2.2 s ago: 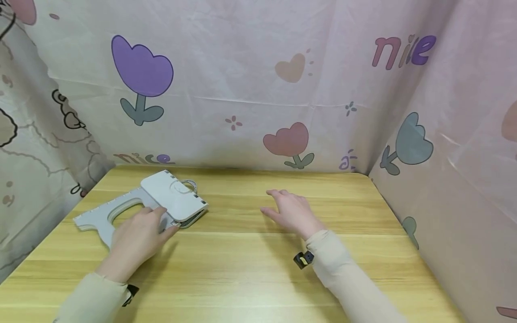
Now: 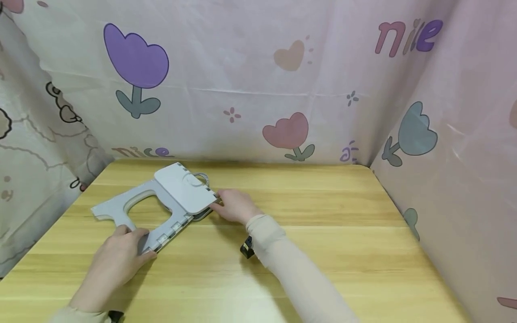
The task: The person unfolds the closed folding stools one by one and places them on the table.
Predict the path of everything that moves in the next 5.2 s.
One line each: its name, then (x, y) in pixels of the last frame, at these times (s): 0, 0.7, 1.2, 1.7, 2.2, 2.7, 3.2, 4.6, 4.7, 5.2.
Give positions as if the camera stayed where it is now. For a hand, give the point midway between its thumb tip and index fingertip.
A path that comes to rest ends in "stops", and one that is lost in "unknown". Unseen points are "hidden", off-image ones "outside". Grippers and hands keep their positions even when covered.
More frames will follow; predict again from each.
light grey plastic folding stool: (158, 207) (191, 205) (215, 206) (234, 207) (250, 210) (252, 210) (253, 209) (265, 195) stops
left hand: (143, 244) (175, 244) (196, 245) (213, 247) (228, 252) (222, 253) (220, 256) (237, 246) stops
right hand: (205, 203) (239, 208) (261, 214) (278, 221) (297, 226) (294, 221) (296, 219) (303, 199) (301, 197) (290, 190)

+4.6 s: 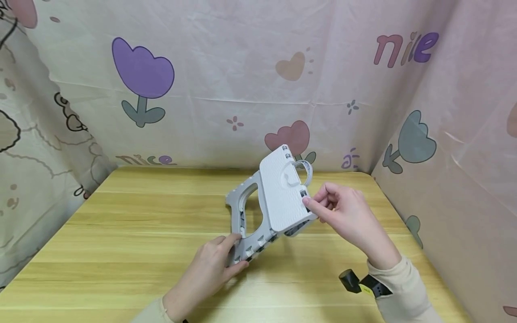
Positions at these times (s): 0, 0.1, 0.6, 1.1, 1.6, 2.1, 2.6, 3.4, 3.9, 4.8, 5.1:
left hand: (240, 254) (241, 252) (243, 252) (246, 252) (253, 250) (258, 253) (257, 253) (255, 252) stops
right hand: (305, 206) (304, 205) (294, 198) (286, 197) (280, 194) (268, 194) (264, 194) (263, 228) (254, 245) stops

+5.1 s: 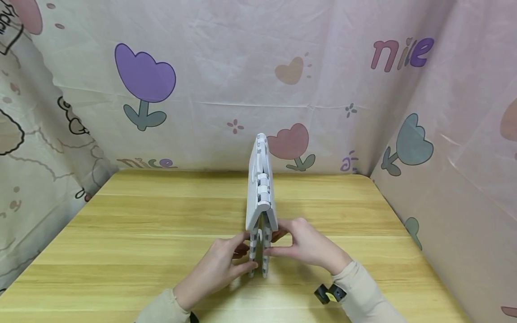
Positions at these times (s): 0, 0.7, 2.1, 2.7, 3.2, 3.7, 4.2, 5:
left hand: (252, 254) (250, 255) (243, 257) (237, 259) (233, 260) (230, 259) (229, 258) (223, 184)
right hand: (258, 246) (265, 247) (277, 247) (281, 246) (285, 247) (289, 247) (290, 246) (293, 177)

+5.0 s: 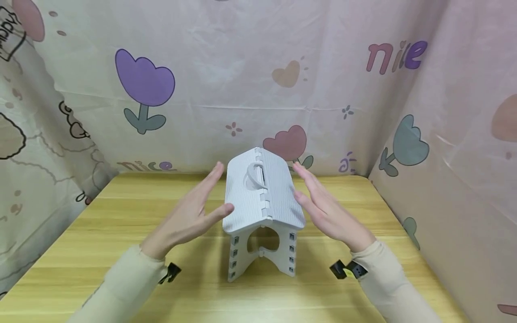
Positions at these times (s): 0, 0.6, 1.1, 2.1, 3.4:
left hand: (222, 186) (245, 183) unknown
right hand: (290, 178) (268, 175) (268, 177) unknown

